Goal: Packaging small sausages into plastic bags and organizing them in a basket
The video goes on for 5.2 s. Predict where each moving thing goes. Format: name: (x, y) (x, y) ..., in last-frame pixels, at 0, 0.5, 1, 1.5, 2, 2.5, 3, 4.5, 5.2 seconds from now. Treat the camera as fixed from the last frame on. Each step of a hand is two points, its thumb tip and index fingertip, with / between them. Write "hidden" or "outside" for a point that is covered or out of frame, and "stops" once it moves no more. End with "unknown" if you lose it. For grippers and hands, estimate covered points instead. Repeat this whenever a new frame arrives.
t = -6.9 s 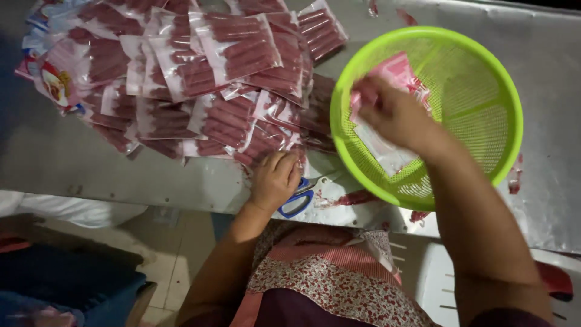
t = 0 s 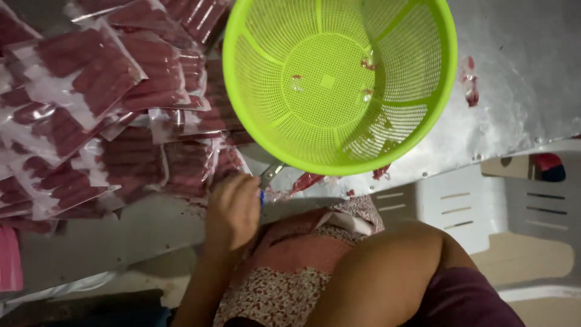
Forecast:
blue-handled scissors: (266, 183) (255, 187) (262, 200) (262, 201) (256, 218) (247, 225) (170, 294) outside outside
clear pack of red sausages: (82, 73) (82, 73) (82, 73) (82, 73) (82, 73) (82, 73) (82, 73) (89, 71) (52, 81)
left hand: (256, 192)/(255, 180) (253, 198)/(255, 186) (251, 212)/(252, 192) (250, 214)/(248, 196) (258, 217)/(257, 194) (258, 218)/(257, 199) (217, 259)/(214, 240) (85, 99)/(82, 118) (16, 82)/(5, 97)

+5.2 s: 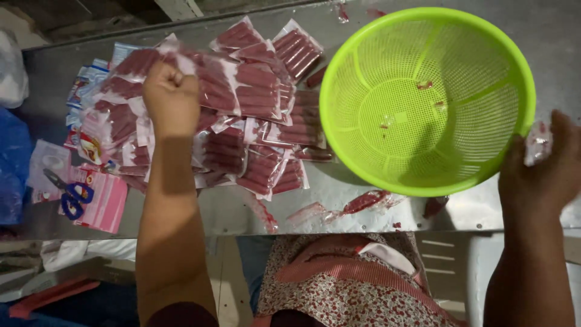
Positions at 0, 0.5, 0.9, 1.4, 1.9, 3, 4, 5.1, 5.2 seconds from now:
clear pack of red sausages: (207, 84) (351, 182) (414, 167) (413, 140) (382, 168) hidden hidden hidden hidden
clear pack of red sausages: (254, 91) (254, 91) (256, 87) (258, 55) (401, 139) (408, 143) hidden hidden hidden
clear pack of red sausages: hidden (260, 54) (260, 54) (260, 54) (260, 54) (314, 34) (398, 138) (437, 64) (431, 62)
left hand: (186, 82)/(180, 89) (319, 177)/(322, 171) (231, 81)/(214, 78) (246, 53)/(252, 58) (354, 121)/(346, 104) (282, 23)/outside (394, 163)/(374, 91) (487, 25)/(471, 41) (458, 32)/(462, 34)
right hand: (515, 142)/(548, 120) (369, 184)/(347, 154) (470, 170)/(426, 140) (484, 151)/(428, 109) (414, 140)/(404, 132) (477, 154)/(412, 112) (405, 147)/(401, 127) (436, 123)/(440, 100) (429, 127)/(437, 100)

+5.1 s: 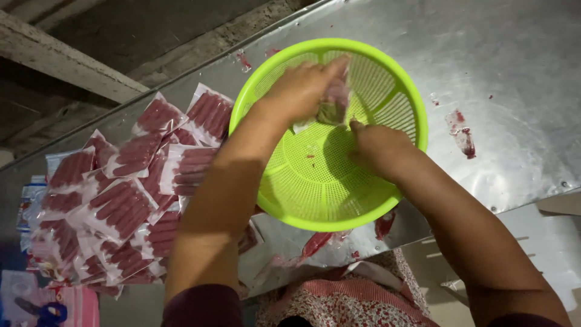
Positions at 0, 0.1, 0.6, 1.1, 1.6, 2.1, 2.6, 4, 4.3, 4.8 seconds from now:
clear pack of red sausages: (329, 102) (325, 98) (318, 107) (315, 132) stops
clear pack of red sausages: (189, 169) (189, 169) (194, 170) (199, 171) (192, 177) (276, 255) (280, 271) (294, 256) (297, 261) (294, 263)
clear pack of red sausages: hidden hidden hidden hidden hidden (185, 195) hidden (215, 186) (216, 187) (231, 245)
left hand: (344, 68)/(349, 73) (329, 74)/(341, 67) (267, 106)/(269, 68) (175, 170)/(160, 167) (182, 171)/(185, 170) (201, 237)/(200, 220) (215, 157)/(216, 157) (201, 189)/(188, 193) (198, 190)/(191, 194) (209, 255)/(208, 261)
right hand: (351, 154)/(351, 127) (347, 159)/(349, 126) (348, 160)/(330, 123) (330, 161)/(324, 125) (260, 256)/(249, 219) (278, 243)/(266, 230) (294, 242)/(269, 256) (303, 243)/(282, 242) (306, 251)/(282, 249) (306, 249)/(290, 246)

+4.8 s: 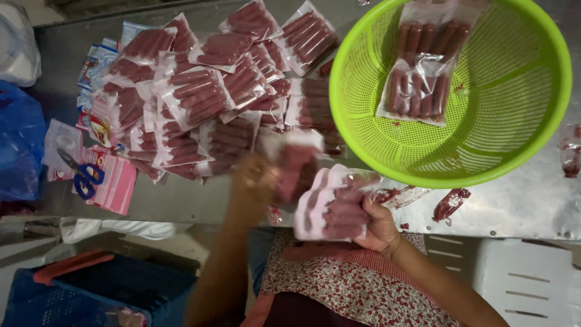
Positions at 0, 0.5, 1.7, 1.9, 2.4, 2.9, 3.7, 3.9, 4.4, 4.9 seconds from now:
clear pack of red sausages: (415, 94) (415, 94) (415, 94) (415, 94) (415, 94) (413, 92) (423, 55) (426, 40) hidden hidden
clear pack of red sausages: (341, 209) (344, 213) (345, 210) (335, 211) (313, 222) (278, 205) (385, 124) (431, 93) (436, 93) (427, 91)
clear pack of red sausages: (292, 167) (318, 194) (313, 197) (305, 193) hidden hidden hidden hidden hidden hidden
clear pack of red sausages: (309, 104) (309, 104) (304, 187) hidden hidden hidden hidden hidden hidden hidden
left hand: (274, 166)/(270, 172) (317, 189)/(312, 187) (301, 208)/(298, 209) (310, 229)/(300, 191) (313, 230)/(335, 202) (272, 221)/(287, 186) (376, 147)/(384, 85) (422, 117)/(459, 72) (409, 93)/(443, 59) (406, 92)/(433, 29)
right hand: (365, 198)/(345, 190) (364, 192)/(340, 193) (360, 197)/(341, 195) (351, 203)/(328, 196) (336, 236)/(327, 220) (440, 75)/(447, 89) (454, 33)/(462, 40) (452, 43)/(464, 38) (492, 22)/(502, 12) (407, 141)/(407, 119)

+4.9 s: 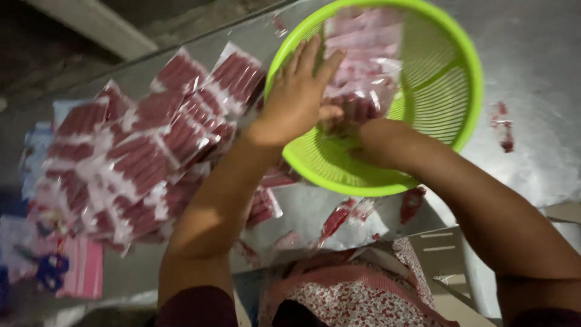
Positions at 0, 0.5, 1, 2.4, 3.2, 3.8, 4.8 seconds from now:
clear pack of red sausages: (356, 107) (351, 121) (349, 134) stops
clear pack of red sausages: (263, 166) (263, 166) (271, 159) (276, 242) (288, 218) (285, 242) hidden
clear pack of red sausages: (138, 167) (138, 167) (138, 167) (138, 167) (99, 168) (283, 212) (293, 215)
clear pack of red sausages: (158, 219) (158, 219) (158, 219) (158, 219) (158, 219) (158, 219) (150, 239)
left hand: (336, 114)/(341, 53) (209, 205)/(212, 192) (257, 176)/(255, 160) (208, 196)/(201, 189) (93, 166)/(89, 169) (270, 212)/(260, 214) (159, 215)/(152, 221)
right hand: (352, 157)/(349, 135) (335, 165)/(330, 140) (323, 199)/(318, 178) (286, 242)/(269, 221) (313, 194)/(285, 193) (289, 211)/(276, 206) (324, 188)/(288, 187)

